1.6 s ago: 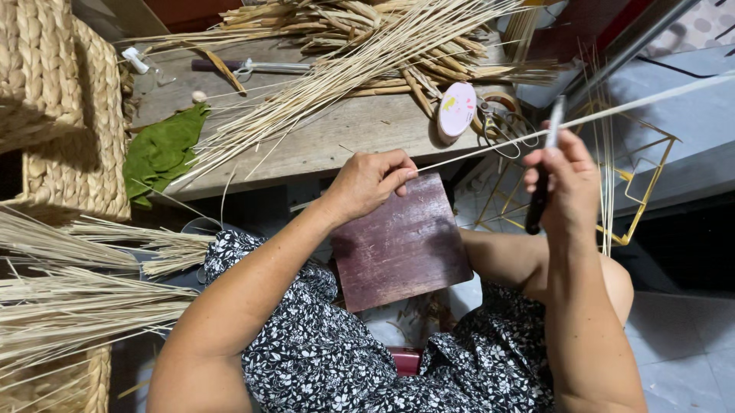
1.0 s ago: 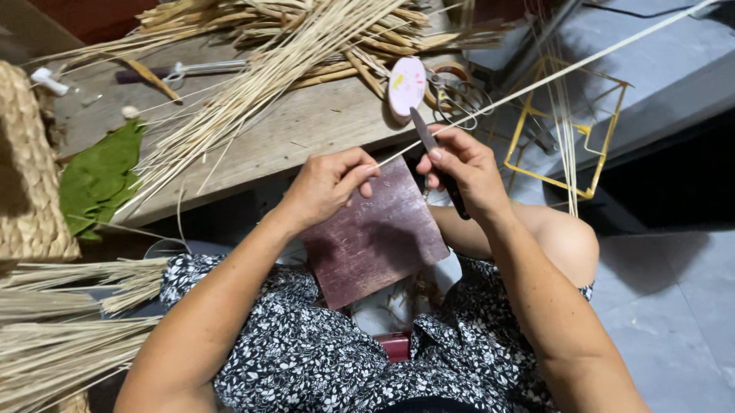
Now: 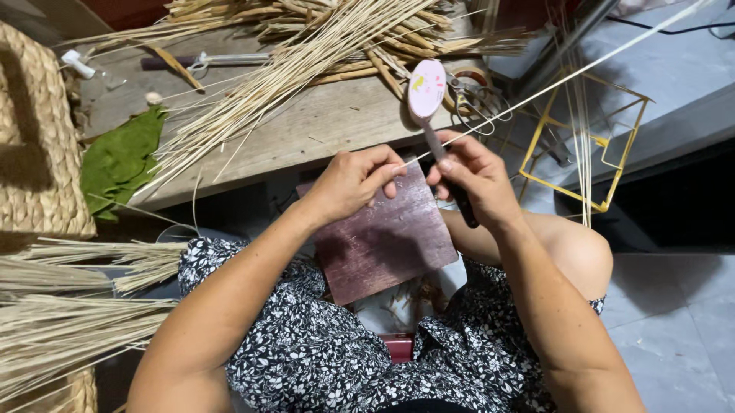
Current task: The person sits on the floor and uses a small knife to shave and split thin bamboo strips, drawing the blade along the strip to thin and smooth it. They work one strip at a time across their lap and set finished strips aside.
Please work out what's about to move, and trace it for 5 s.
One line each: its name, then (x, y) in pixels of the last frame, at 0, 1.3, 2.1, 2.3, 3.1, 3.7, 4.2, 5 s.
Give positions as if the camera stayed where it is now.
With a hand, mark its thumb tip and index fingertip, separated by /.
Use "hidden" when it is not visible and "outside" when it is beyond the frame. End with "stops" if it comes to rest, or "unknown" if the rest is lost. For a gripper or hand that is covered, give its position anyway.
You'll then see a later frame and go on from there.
small black-handled knife: (448, 172) (415, 177) (417, 180) (450, 165) (379, 190) (424, 171) (377, 193) (350, 200)
long thin bamboo strip: (505, 112) (450, 127) (446, 138) (451, 134) (441, 132) (434, 135) (435, 140) (378, 152)
left hand: (399, 168)/(401, 171) (362, 170)/(367, 172) (364, 176)/(368, 177) (359, 173)/(361, 176) (356, 169)/(360, 171) (359, 170)/(365, 169) (347, 172)/(347, 173) unknown
right hand: (449, 159)/(441, 137) (415, 167)/(410, 144) (411, 169)/(406, 148) (449, 151)/(448, 130) (374, 182)/(369, 160) (416, 165)/(414, 139) (371, 183)/(365, 161) (345, 189)/(345, 167)

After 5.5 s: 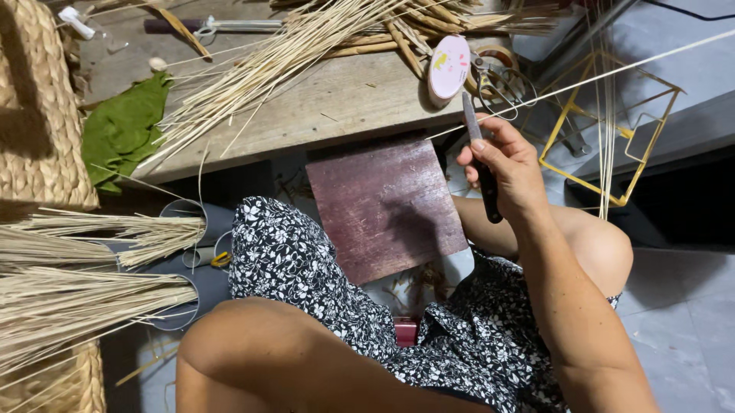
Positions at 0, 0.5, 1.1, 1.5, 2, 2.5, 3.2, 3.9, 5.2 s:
small black-handled knife: (480, 156) (477, 148) (500, 133) (495, 136) (472, 147) (558, 114) (540, 121) (524, 125) (489, 149)
long thin bamboo strip: (534, 101) (526, 92) (556, 80) (565, 79) (573, 68) (583, 71) (571, 76) (572, 75) (546, 86)
right hand: (476, 143)/(473, 120) (474, 136)/(470, 114) (498, 123)/(495, 100) (495, 125)/(489, 102) (471, 139)/(460, 118) (558, 97)/(557, 73) (542, 104)/(541, 82) (525, 111)/(522, 90) (491, 127)/(484, 110)

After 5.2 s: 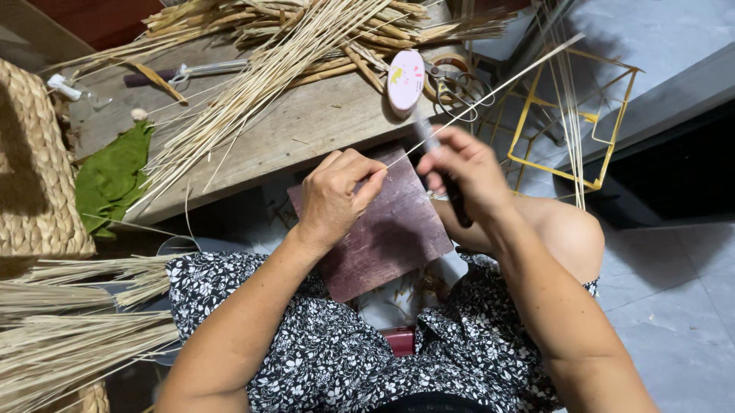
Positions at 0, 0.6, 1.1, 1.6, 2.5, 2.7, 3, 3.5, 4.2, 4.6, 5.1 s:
small black-handled knife: (441, 169) (412, 184) (444, 166) (457, 161) (411, 192) (416, 186) (417, 180) (446, 161) (480, 143) (445, 164) (499, 133)
long thin bamboo strip: (477, 104) (487, 108) (458, 116) (449, 111) (430, 99) (429, 99) (431, 103) (434, 103) (441, 103) (451, 108) (454, 106)
left hand: (383, 173)/(379, 170) (380, 172)/(382, 175) (381, 173)/(385, 183) (376, 167)/(384, 179) (368, 159)/(380, 168) (368, 159)/(380, 171) (371, 160)/(383, 177) (371, 161)/(382, 179) (375, 162)/(382, 172) (378, 165)/(377, 168) (370, 162)/(366, 164)
right hand: (438, 148)/(430, 133) (408, 175)/(398, 151) (437, 154)/(429, 133) (452, 147)/(441, 121) (409, 186)/(397, 157) (412, 183)/(410, 139) (414, 177)/(417, 130) (437, 157)/(436, 118) (470, 138)/(479, 87) (437, 162)/(443, 101) (493, 120)/(499, 78)

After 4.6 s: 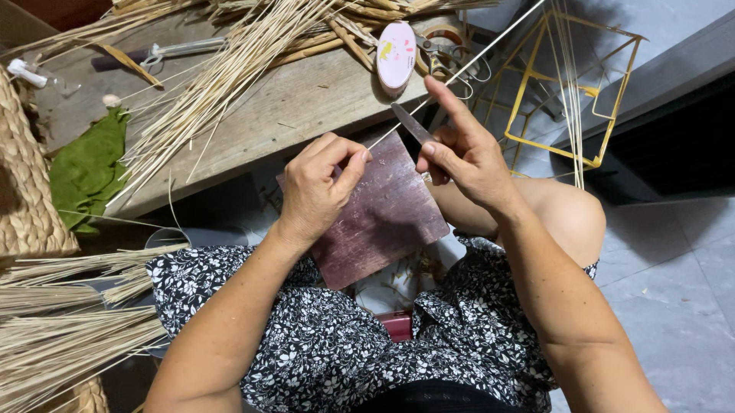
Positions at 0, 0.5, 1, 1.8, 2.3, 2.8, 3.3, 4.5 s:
small black-handled knife: (434, 149) (491, 115) (428, 154) (420, 165) (418, 157) (461, 130) (395, 176) (414, 157)
long thin bamboo strip: (440, 89) (443, 87) (461, 97) (455, 100) (454, 94) (455, 92) (457, 100) (452, 98)
left hand: (364, 152)/(362, 155) (355, 150)/(352, 151) (354, 148)/(351, 147) (353, 148)/(349, 146) (359, 156)/(356, 152) (348, 153)/(345, 151) (363, 163)/(361, 156) (371, 160)/(371, 148)
right hand: (426, 147)/(432, 81) (484, 101)/(491, 55) (426, 152)/(416, 103) (412, 160)/(397, 132) (413, 147)/(404, 124) (454, 115)/(450, 87) (390, 167)/(377, 146) (409, 146)/(400, 127)

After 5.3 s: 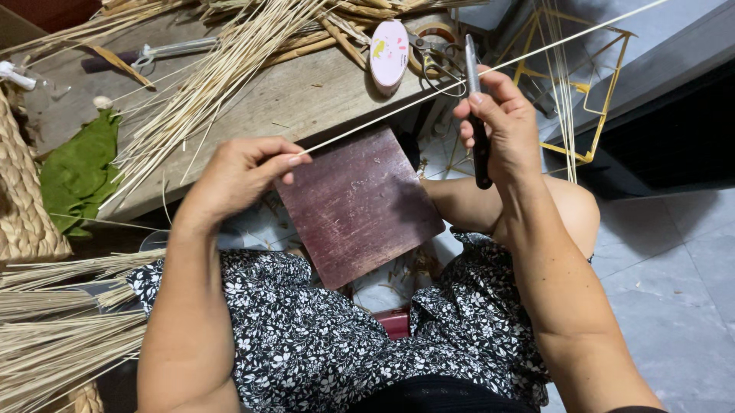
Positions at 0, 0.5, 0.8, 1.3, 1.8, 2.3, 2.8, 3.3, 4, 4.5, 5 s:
small black-handled knife: (477, 111) (425, 141) (477, 111) (563, 89) (406, 146) (635, 100) (620, 121) (613, 271) (510, 121) (499, 143) (501, 139)
long thin bamboo strip: (442, 92) (429, 103) (424, 94) (330, 82) (382, 147) (606, 68) (568, 91) hidden hidden hidden hidden
left hand: (298, 159)/(306, 159) (344, 161)/(351, 160) (303, 153)/(314, 152) (217, 153)/(232, 152) (318, 157)/(325, 146) (312, 115)/(315, 107) (296, 118)/(300, 106) (189, 77)/(196, 68) (240, 93)/(245, 89) (243, 99)/(235, 74) (245, 87)/(241, 85)
right hand: (473, 94)/(472, 72) (423, 127)/(415, 107) (476, 94)/(473, 72) (575, 66)/(581, 44) (416, 153)/(414, 134) (605, 88)/(610, 90) (595, 113)/(606, 106) (588, 264)/(595, 244) (496, 132)/(501, 122) (496, 154)/(498, 142) (491, 146)/(495, 131)

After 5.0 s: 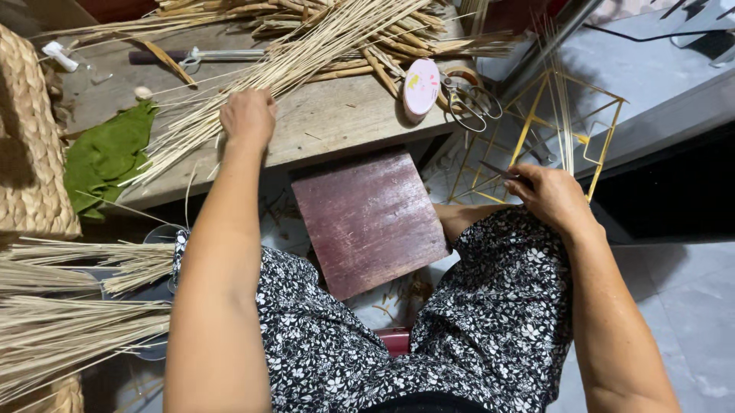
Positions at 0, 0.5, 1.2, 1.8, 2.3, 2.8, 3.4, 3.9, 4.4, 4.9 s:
small black-handled knife: (514, 178) (513, 167) (446, 308) (443, 290) (560, 273) (438, 312) (473, 294) (607, 273) (409, 316) (489, 278)
long thin bamboo strip: hidden (292, 55) (477, 258) (478, 246) (449, 278) (442, 231) (457, 271) (395, 231) (444, 275) (463, 264)
left hand: (282, 98)/(277, 96) (276, 61)/(281, 51) (358, 325)/(361, 309) (353, 329)/(360, 322) (278, 345)/(287, 335) (349, 316)/(358, 309) (359, 332)/(364, 329) (287, 327)/(295, 320) (385, 315)/(391, 308) (357, 325)/(362, 321)
right hand: (506, 183)/(509, 170) (504, 168)/(501, 159) (436, 305)/(421, 255) (442, 292)/(430, 259) (562, 260)/(566, 228) (451, 319)/(436, 274) (469, 281)/(459, 254) (608, 250)/(612, 225) (411, 318)/(395, 291) (488, 264)/(479, 241)

